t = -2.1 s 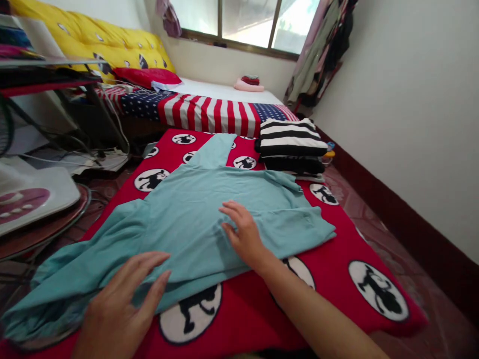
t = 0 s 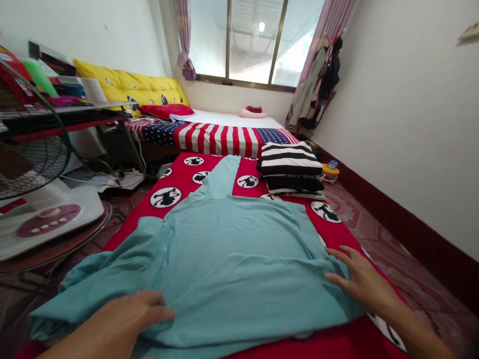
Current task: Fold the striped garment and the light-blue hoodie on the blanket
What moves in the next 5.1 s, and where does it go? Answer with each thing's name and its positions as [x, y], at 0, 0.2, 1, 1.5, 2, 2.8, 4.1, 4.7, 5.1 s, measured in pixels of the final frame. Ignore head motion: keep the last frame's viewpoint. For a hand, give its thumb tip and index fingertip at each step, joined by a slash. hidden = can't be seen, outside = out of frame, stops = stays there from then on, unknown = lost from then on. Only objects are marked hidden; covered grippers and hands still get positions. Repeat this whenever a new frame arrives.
light-blue hoodie: [225, 267] [231, 265] [223, 228] [217, 220] [240, 249] [229, 267] [232, 266] [222, 274] [215, 282]
left hand: [159, 323]/[174, 303] [205, 274]/[213, 259] [226, 215]/[226, 203] [205, 196]/[182, 183] [217, 220]/[213, 204] [162, 251]/[187, 241] [192, 211]/[186, 212] [198, 253]/[204, 249] [176, 268]/[183, 252]
right hand: [325, 268]/[323, 249] [301, 244]/[299, 232] [232, 167]/[232, 167] [209, 165]/[212, 168] [278, 209]/[273, 201] [309, 229]/[300, 226] [308, 222]/[314, 223] [294, 238]/[289, 238] [252, 254]/[248, 249]

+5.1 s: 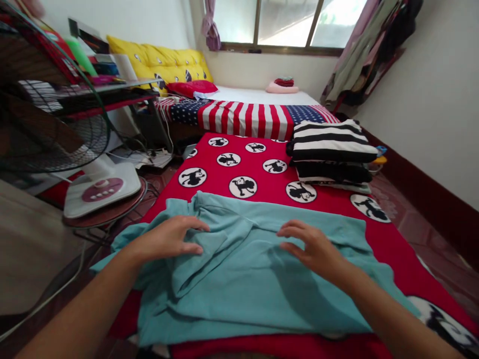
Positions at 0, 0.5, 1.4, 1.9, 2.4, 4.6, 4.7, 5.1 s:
light-blue hoodie: [239, 264] [238, 257] [239, 259] [242, 260] [237, 260] [269, 241] [268, 240] [269, 235]
left hand: [204, 247]/[211, 232] [197, 281]/[214, 227] [232, 213]/[229, 214] [232, 213]/[231, 205] [230, 211]/[233, 205] [249, 197]/[246, 181] [242, 197]/[239, 182] [162, 237]/[163, 231]
right hand: [281, 245]/[276, 239] [226, 300]/[230, 283] [347, 227]/[352, 226] [332, 229]/[345, 221] [255, 249]/[250, 249] [373, 228]/[378, 218] [367, 228]/[370, 217] [282, 240]/[279, 233]

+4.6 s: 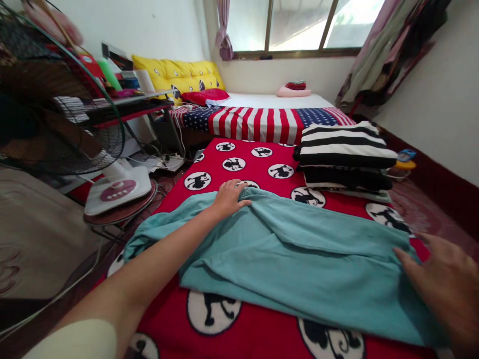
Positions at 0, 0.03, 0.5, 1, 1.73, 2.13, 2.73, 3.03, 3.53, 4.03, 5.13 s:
light-blue hoodie: [269, 249] [269, 248] [270, 243] [267, 245] [291, 250] [284, 251] [263, 247] [248, 244] [244, 243] [240, 243] [249, 246]
left hand: [250, 201]/[249, 186] [243, 201]/[241, 186] [162, 238]/[165, 232] [183, 155]/[183, 151] [241, 253]/[244, 248] [294, 253]/[300, 228] [297, 258]/[300, 233] [218, 199]/[229, 190] [229, 227]/[223, 209] [215, 225]/[216, 217] [230, 232]/[237, 215]
right hand: [389, 242]/[396, 231] [382, 241]/[386, 229] [283, 249]/[280, 241] [284, 248]/[281, 241] [294, 242]/[291, 234] [385, 251]/[399, 242] unknown

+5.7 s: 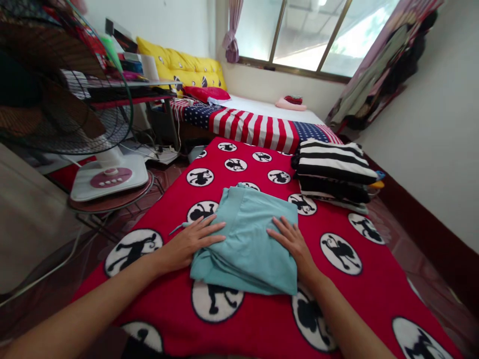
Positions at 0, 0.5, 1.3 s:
light-blue hoodie: [247, 239] [267, 221] [259, 237]
left hand: [203, 248]/[224, 239] [238, 161]/[238, 149] [267, 221]/[266, 205]
right hand: [280, 246]/[269, 232] [313, 207]/[315, 195] [274, 211]/[277, 205]

